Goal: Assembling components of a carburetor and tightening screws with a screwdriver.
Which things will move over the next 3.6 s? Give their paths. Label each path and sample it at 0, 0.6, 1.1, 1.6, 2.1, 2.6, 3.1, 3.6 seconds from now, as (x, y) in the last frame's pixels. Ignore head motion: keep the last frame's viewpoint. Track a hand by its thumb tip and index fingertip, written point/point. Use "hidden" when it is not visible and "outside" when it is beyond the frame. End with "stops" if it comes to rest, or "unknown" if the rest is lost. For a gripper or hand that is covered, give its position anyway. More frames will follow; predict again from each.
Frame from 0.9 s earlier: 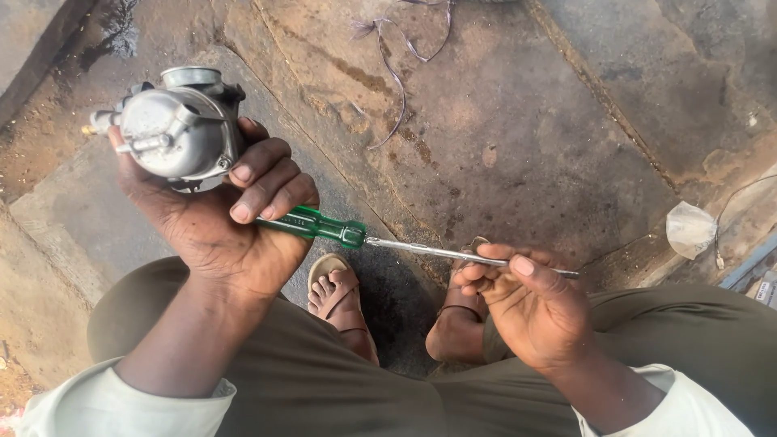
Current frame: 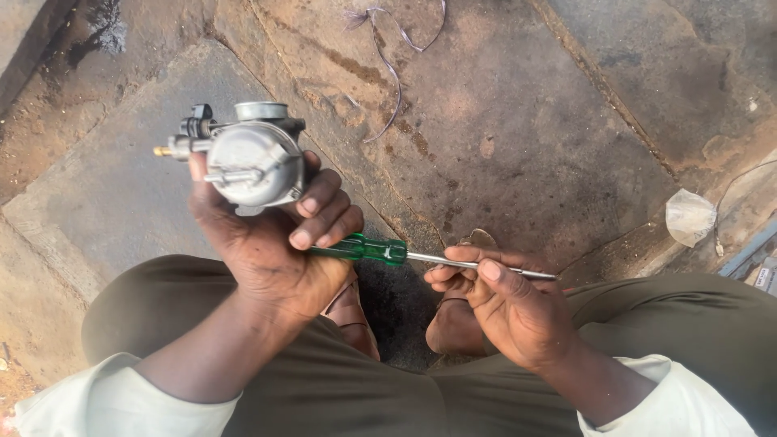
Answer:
metal carburetor: (253, 158) (390, 222) (304, 167) (335, 168) (344, 168) (335, 172) (344, 174) (362, 182)
green-handled screwdriver: (419, 256) (450, 317) (515, 264) (469, 278) (458, 276) (450, 276) (459, 278) (518, 286)
left hand: (182, 176)/(303, 180) (412, 267)/(375, 167) (312, 174)/(282, 118) (329, 187)/(309, 119) (321, 174)/(328, 122) (344, 197)/(319, 124) (340, 197)/(332, 129) (345, 219)/(336, 128)
right hand: (494, 272)/(463, 258) (435, 280)/(432, 298) (572, 328)/(571, 289) (493, 304)/(505, 277) (486, 322)/(487, 292) (480, 313)/(483, 274) (498, 313)/(488, 291) (590, 342)/(576, 314)

